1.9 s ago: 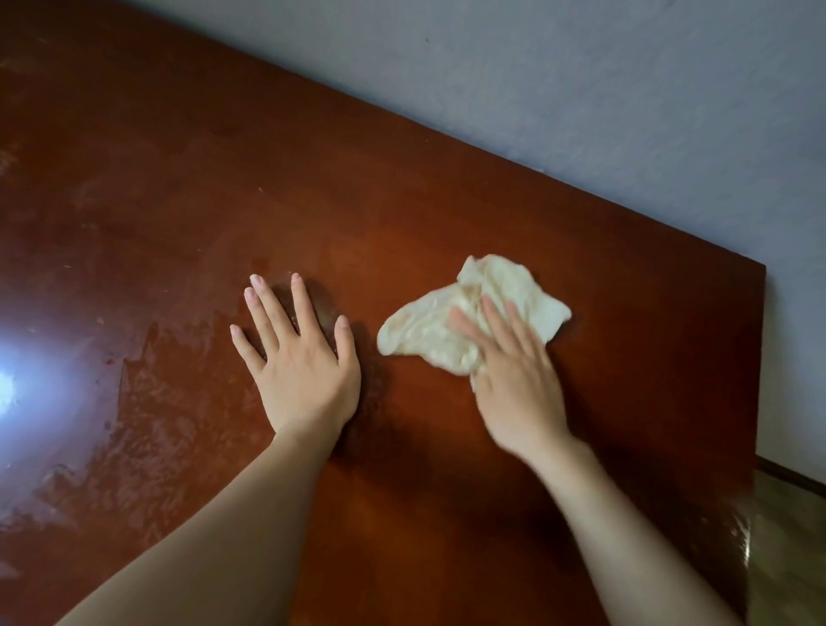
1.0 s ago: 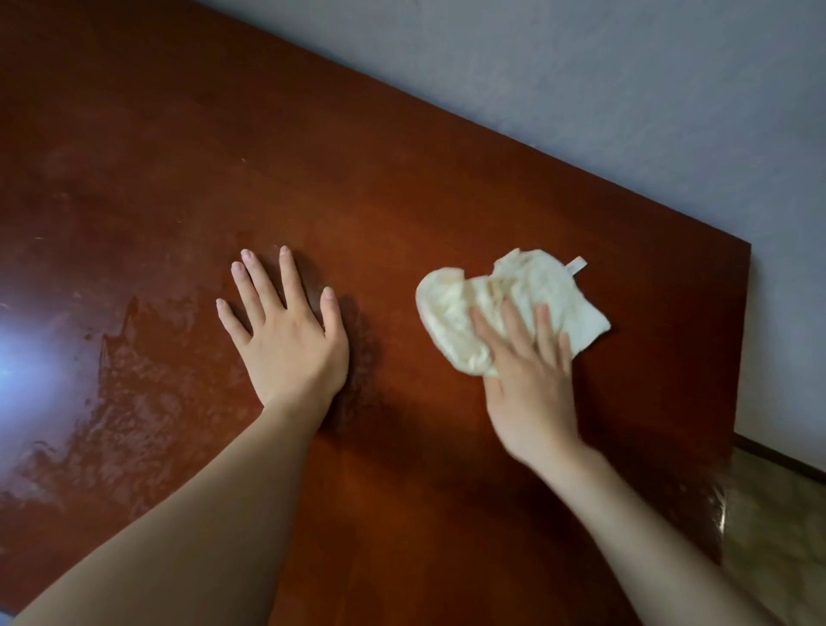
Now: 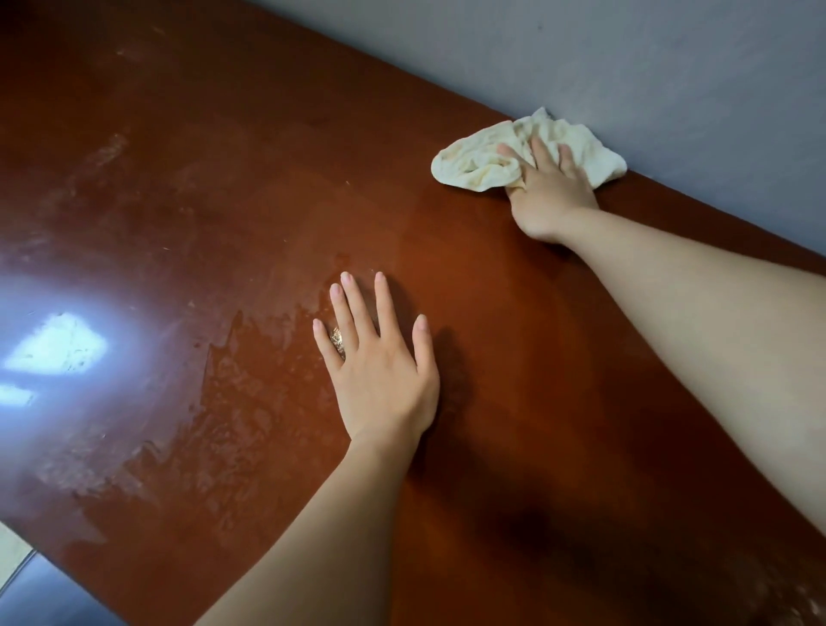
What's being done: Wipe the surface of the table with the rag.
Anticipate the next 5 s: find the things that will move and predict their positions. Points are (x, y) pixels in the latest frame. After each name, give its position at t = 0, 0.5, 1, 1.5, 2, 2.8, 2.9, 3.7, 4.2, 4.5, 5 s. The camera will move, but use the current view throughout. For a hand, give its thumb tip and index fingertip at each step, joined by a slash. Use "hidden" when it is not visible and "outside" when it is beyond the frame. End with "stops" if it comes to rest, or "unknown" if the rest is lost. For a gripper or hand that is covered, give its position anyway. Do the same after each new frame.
pale yellow cloth rag: (529, 154) (499, 339) (578, 202) (558, 229) (388, 404) (375, 247) (340, 303) (422, 184) (424, 212) (354, 369) (472, 164)
left hand: (416, 317)/(372, 269) (417, 316)/(373, 269) (415, 316)/(371, 269) (423, 319)/(373, 266) (270, 397)/(229, 342) (261, 394)/(220, 338) (259, 395)/(220, 338) (253, 394)/(214, 341) stops
right hand: (509, 185)/(503, 145) (496, 405)/(468, 345) (574, 233)/(559, 187) (538, 266)/(527, 221) (381, 467)/(332, 415) (350, 293)/(326, 263) (326, 351)/(295, 322) (401, 217)/(396, 184) (401, 268)/(386, 228) (357, 440)/(319, 396) (458, 195)/(448, 161)

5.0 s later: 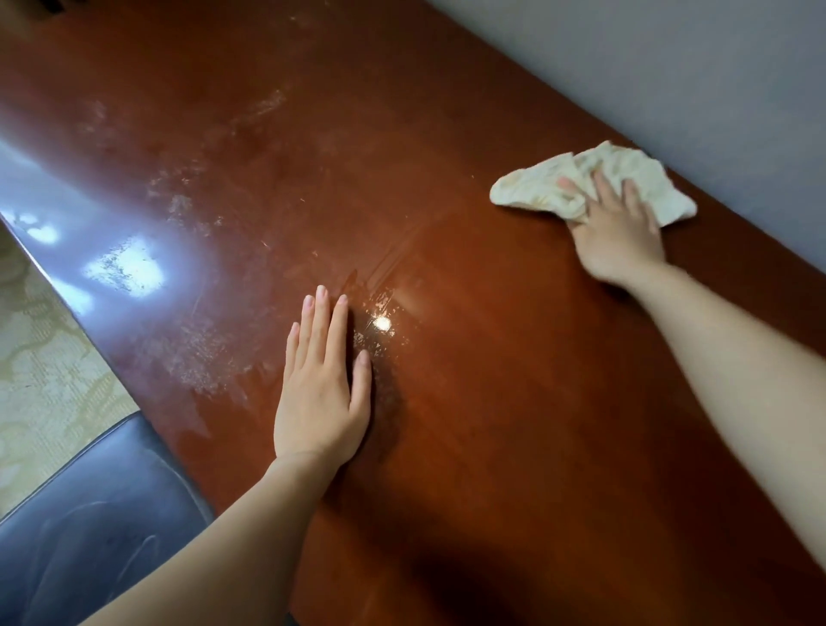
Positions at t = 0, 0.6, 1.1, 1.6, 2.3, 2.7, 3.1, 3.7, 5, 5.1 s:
pale yellow cloth rag: (595, 185) (489, 234) (414, 242) (369, 275) (204, 391) (182, 371) (315, 392) (214, 257) (215, 297) (154, 293)
left hand: (361, 345)/(339, 289) (362, 346)/(344, 291) (346, 355)/(333, 308) (226, 425)/(167, 399) (187, 469)/(221, 451) (191, 465)/(197, 446) (194, 464)/(205, 449) (196, 458)/(194, 442) stops
right hand: (572, 212)/(569, 177) (458, 294)/(443, 256) (402, 278)/(383, 238) (345, 329)/(321, 289) (207, 445)/(171, 417) (210, 407)/(139, 395) (355, 436)/(303, 398) (224, 294)/(182, 261) (196, 349)/(166, 312) (142, 344)/(111, 311)

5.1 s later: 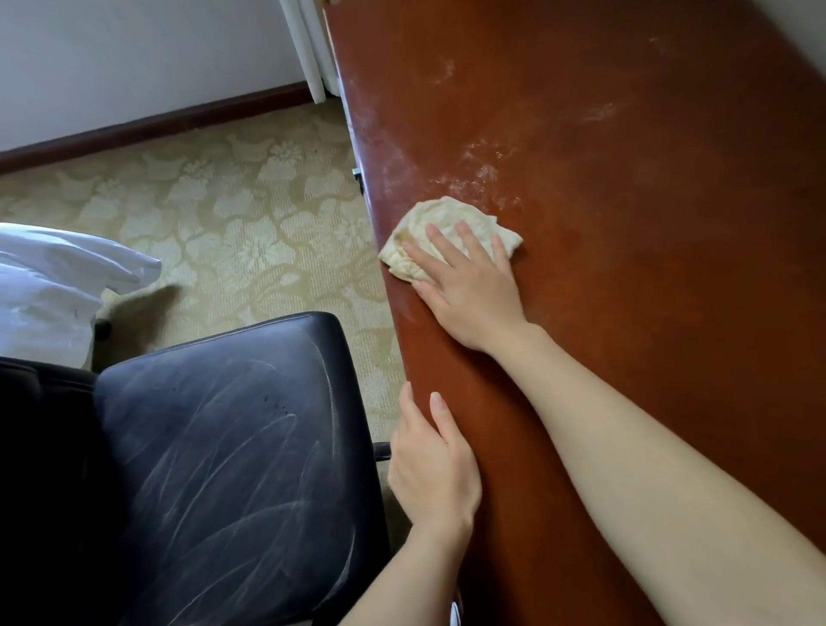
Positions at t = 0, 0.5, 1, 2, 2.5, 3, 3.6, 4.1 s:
pale yellow cloth rag: (447, 240) (471, 310) (466, 315) (614, 359) (652, 224) (592, 306) (712, 280) (762, 323)
left hand: (435, 396)/(414, 376) (434, 395)/(414, 376) (428, 395)/(409, 376) (470, 318)/(425, 273) (496, 291)/(475, 240) (500, 290)/(477, 240) (544, 268)/(528, 222) (701, 251)/(705, 209)
right hand: (418, 276)/(407, 238) (461, 368)/(445, 328) (454, 363)/(430, 330) (581, 400)/(570, 351) (601, 251)/(603, 214) (574, 347)/(558, 309) (669, 303)/(669, 264) (746, 357)/(733, 313)

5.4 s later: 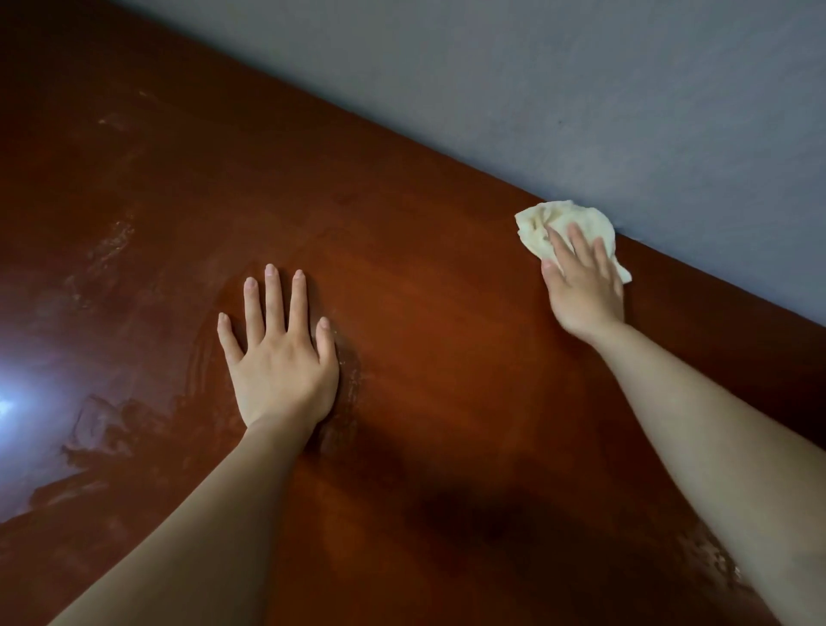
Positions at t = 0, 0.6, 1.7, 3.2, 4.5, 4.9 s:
pale yellow cloth rag: (570, 241) (438, 342) (408, 321) (395, 202) (264, 295) (224, 319)
left hand: (316, 315)/(289, 266) (317, 313)/(290, 265) (318, 314)/(291, 266) (316, 313)/(288, 264) (12, 558)/outside (1, 561)/outside
right hand: (547, 261)/(547, 230) (438, 392)/(410, 357) (411, 368)/(383, 338) (394, 230)/(369, 207) (274, 324)/(235, 301) (222, 370)/(186, 342)

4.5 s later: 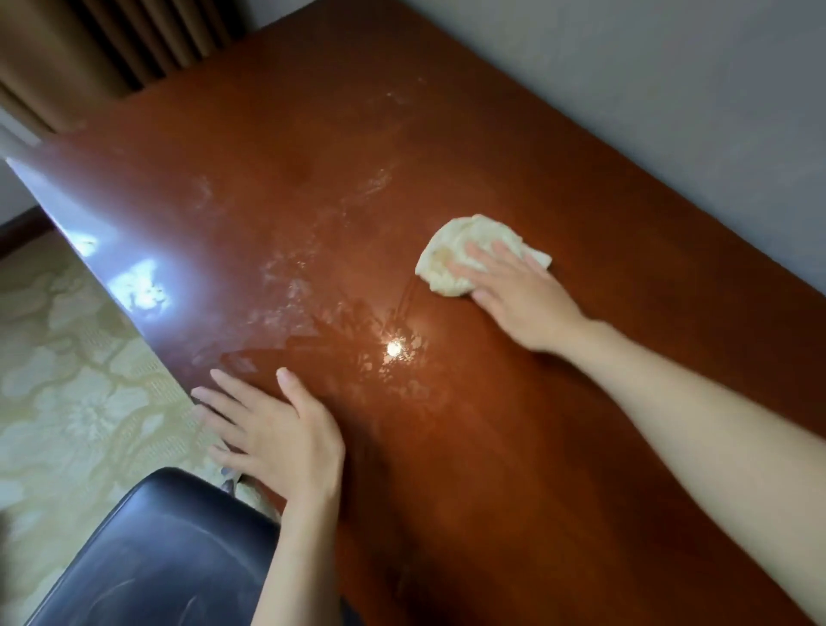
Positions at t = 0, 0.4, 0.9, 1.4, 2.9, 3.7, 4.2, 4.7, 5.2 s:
pale yellow cloth rag: (478, 256) (445, 263) (379, 391) (331, 280) (283, 412) (226, 323) (363, 514) (378, 388) (378, 280)
left hand: (272, 375)/(207, 380) (273, 372)/(211, 376) (241, 391)/(190, 385) (194, 421)/(186, 393) (168, 455)/(194, 409) (172, 450)/(199, 407) (211, 458)/(228, 415) (218, 397)/(217, 378) (215, 260)/(209, 247)
right hand: (478, 281)/(452, 253) (429, 302)/(408, 272) (385, 439)/(353, 410) (312, 311)/(294, 277) (295, 455)/(260, 437) (231, 354)/(197, 336) (389, 573)/(348, 547) (388, 423)/(350, 401) (379, 323)/(343, 294)

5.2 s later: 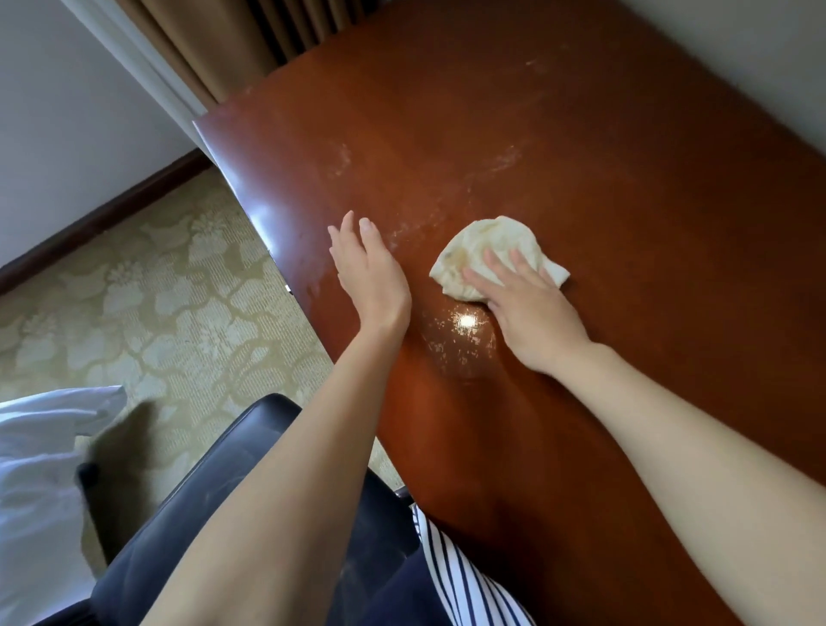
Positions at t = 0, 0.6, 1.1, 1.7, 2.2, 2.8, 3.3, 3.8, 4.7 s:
pale yellow cloth rag: (496, 259) (467, 354) (550, 206) (468, 266) (620, 137) (529, 201) (655, 115) (527, 178) (692, 160)
left hand: (358, 227)/(350, 214) (358, 244)/(357, 223) (423, 145)/(438, 137) (474, 146)/(482, 129) (496, 115)/(505, 89) (510, 130)/(523, 43) (507, 141)/(525, 48) (507, 141)/(528, 49) (549, 130)/(589, 37)
right hand: (491, 300)/(460, 269) (479, 382)/(446, 366) (529, 225)/(527, 190) (464, 306)/(447, 264) (593, 152)/(597, 128) (497, 224)/(507, 191) (624, 120)/(637, 102) (500, 195)/(506, 178) (650, 182)/(670, 148)

